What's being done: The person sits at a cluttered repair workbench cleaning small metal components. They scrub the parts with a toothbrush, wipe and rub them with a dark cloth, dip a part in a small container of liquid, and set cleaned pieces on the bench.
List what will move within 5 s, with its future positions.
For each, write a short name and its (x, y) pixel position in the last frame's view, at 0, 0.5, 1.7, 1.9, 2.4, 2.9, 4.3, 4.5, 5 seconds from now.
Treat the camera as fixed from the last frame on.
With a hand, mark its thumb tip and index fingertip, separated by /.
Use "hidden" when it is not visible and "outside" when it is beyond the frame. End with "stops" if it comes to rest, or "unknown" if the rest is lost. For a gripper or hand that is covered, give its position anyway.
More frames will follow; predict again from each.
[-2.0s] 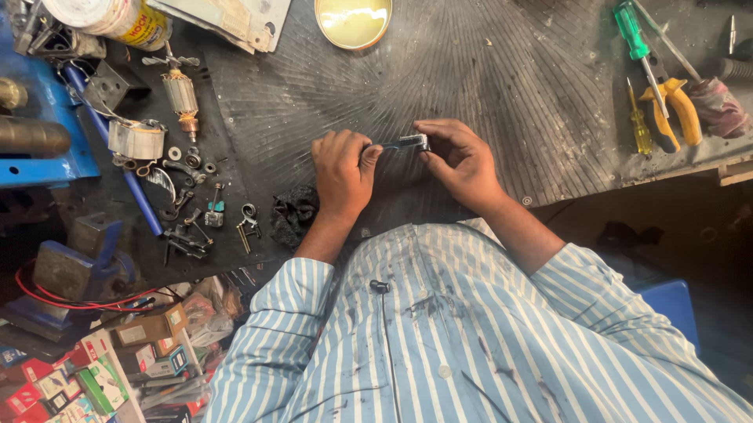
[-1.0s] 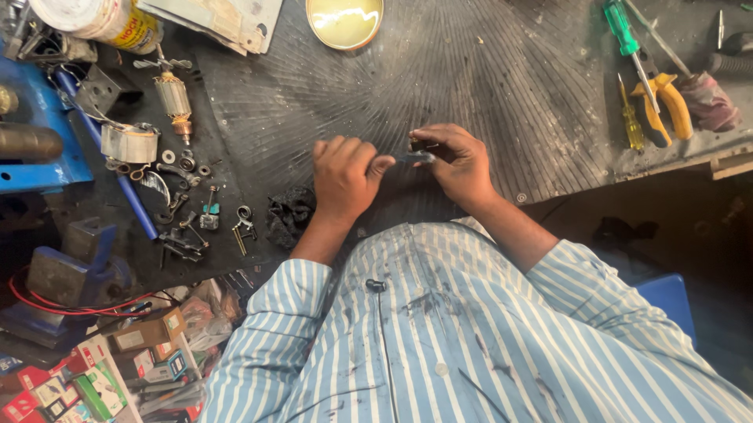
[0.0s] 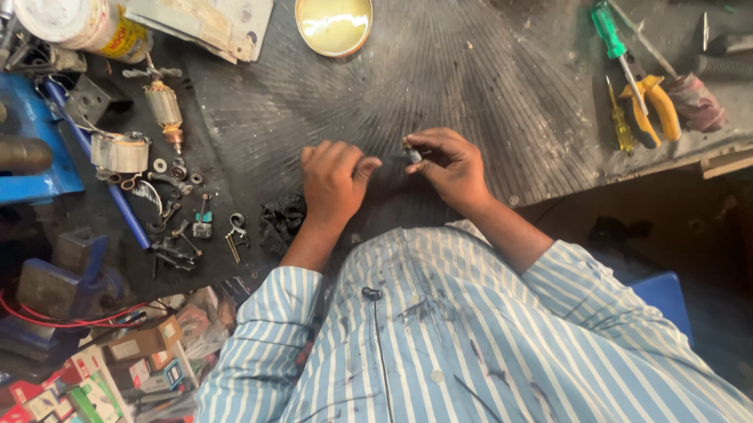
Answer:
blue toothbrush: (384, 161) (382, 153) (376, 136) (385, 134) (407, 131) (412, 131) (391, 137) (384, 141) (381, 144)
small black part with brass tip: (414, 149) (418, 151) (417, 138) (425, 135) (447, 112) (441, 113) (429, 121) (422, 129) (416, 133)
left hand: (384, 160)/(359, 164) (382, 156)/(356, 162) (374, 140)/(358, 148) (384, 136)/(367, 144) (407, 133)/(381, 144) (411, 129)/(383, 139) (393, 138)/(368, 145) (386, 143)/(361, 149) (383, 147)/(359, 154)
right hand: (415, 161)/(410, 139) (413, 163)/(410, 138) (419, 149)/(414, 125) (423, 146)/(424, 120) (439, 120)/(439, 100) (435, 115)/(433, 95) (420, 129)/(418, 107) (415, 141)/(414, 115) (412, 148)/(410, 125)

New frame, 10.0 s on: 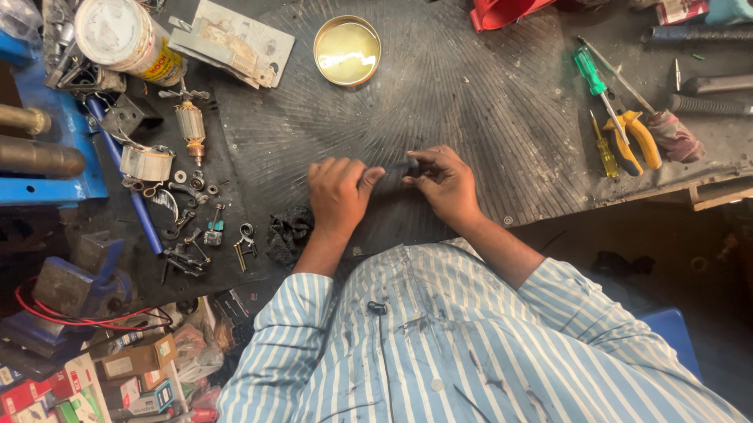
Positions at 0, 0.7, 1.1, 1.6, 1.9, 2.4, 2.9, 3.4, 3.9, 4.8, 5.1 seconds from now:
blue toothbrush: (384, 170) (389, 177) (376, 167) (375, 166) (372, 164) (364, 143) (359, 140) stops
small black part with brass tip: (413, 168) (413, 175) (412, 171) (412, 173) (419, 169) (415, 171) (416, 175) (405, 190) hidden hidden hidden
dark cloth rag: (288, 236) (288, 236) (288, 236) (288, 236) (288, 236) (288, 236) (311, 235) (317, 195) (371, 213) (342, 244) (346, 247)
left hand: (385, 172)/(360, 181) (392, 179)/(361, 186) (382, 169)/(357, 183) (376, 166)/(356, 178) (372, 169)/(355, 176) (359, 168)/(349, 143) (309, 241)/(292, 231) (314, 220)/(313, 192) (376, 211)/(372, 189) (380, 221)/(391, 207) (384, 230)/(391, 207)
right hand: (411, 177)/(408, 157) (412, 178)/(406, 158) (410, 181)/(408, 160) (406, 184)/(411, 158) (414, 178)/(420, 153) (414, 184)/(420, 144) (414, 188)/(412, 164) (416, 191)/(413, 166) (396, 199)/(398, 186) (367, 237)/(361, 173) (372, 198)/(352, 189)

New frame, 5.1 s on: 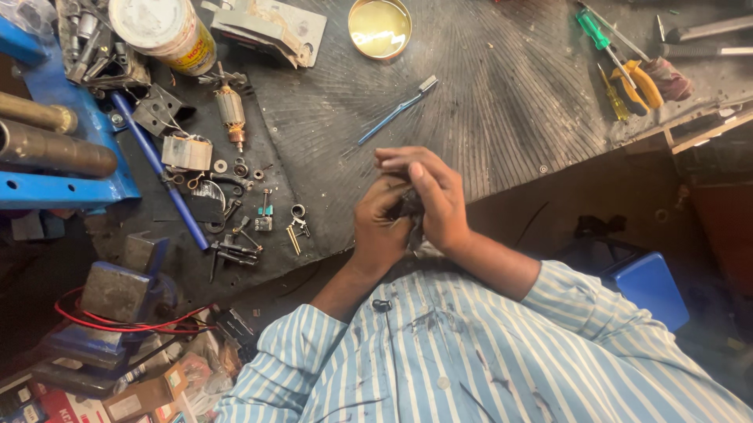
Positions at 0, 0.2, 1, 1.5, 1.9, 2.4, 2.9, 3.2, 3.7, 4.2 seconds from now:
small black part with brass tip: hidden hidden hidden hidden hidden (453, 80) hidden hidden hidden (419, 43)
dark cloth rag: (409, 208) (409, 212) (406, 230) (418, 208) (406, 186) (398, 189) (398, 203) (420, 179) (541, 213) (546, 219)
left hand: (414, 205)/(421, 180) (419, 197)/(424, 193) (430, 214)/(432, 202) (418, 201)/(426, 194) (409, 190)/(405, 176) (401, 191)/(391, 175) (404, 214)/(393, 197) (398, 194)/(408, 182) (497, 240)/(513, 210) (534, 255)/(553, 216)
right hand: (415, 166)/(387, 164) (404, 203)/(393, 188) (414, 217)/(402, 206) (459, 199)/(405, 160) (429, 201)/(426, 179) (435, 99)/(445, 79) unknown

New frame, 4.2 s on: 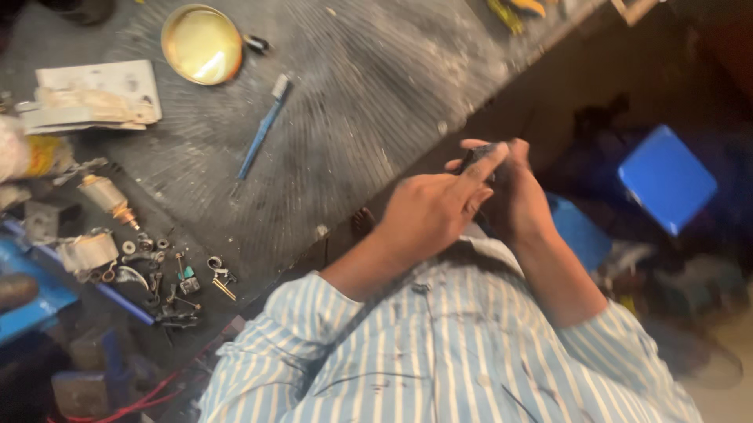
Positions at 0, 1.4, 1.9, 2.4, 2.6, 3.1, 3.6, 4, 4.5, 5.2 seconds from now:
dark cloth rag: (484, 167) outside outside outside outside outside outside outside outside outside
left hand: (486, 205)/(494, 158) outside outside outside outside outside outside outside outside outside
right hand: (526, 136)/(467, 145) outside outside outside outside outside outside outside outside outside/(687, 60)

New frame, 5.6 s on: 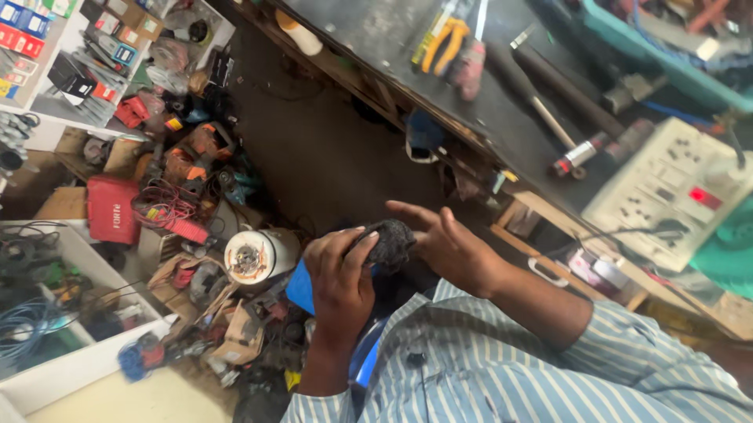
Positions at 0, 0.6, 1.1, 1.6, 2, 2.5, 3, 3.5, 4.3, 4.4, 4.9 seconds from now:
dark cloth rag: (387, 244) (359, 183) (285, 83) (236, 65) (243, 48) (260, 43) (236, 18) (241, 37) (254, 53) (254, 55) (247, 39)
left hand: (367, 255)/(372, 235) (359, 176)/(350, 168) (253, 66)/(283, 75) (210, 48)/(237, 47) (241, 37)/(252, 35) (257, 38)/(265, 34) (228, 13)/(258, 32) (254, 17)/(279, 34) (258, 28)/(274, 27) (254, 33)/(269, 30) (262, 35)/(271, 17)
right hand: (449, 201)/(393, 214) (406, 148)/(354, 137) (314, 90)/(306, 45) outside outside outside outside (253, 9)/(267, 8) outside outside (350, 1)/(368, 1)

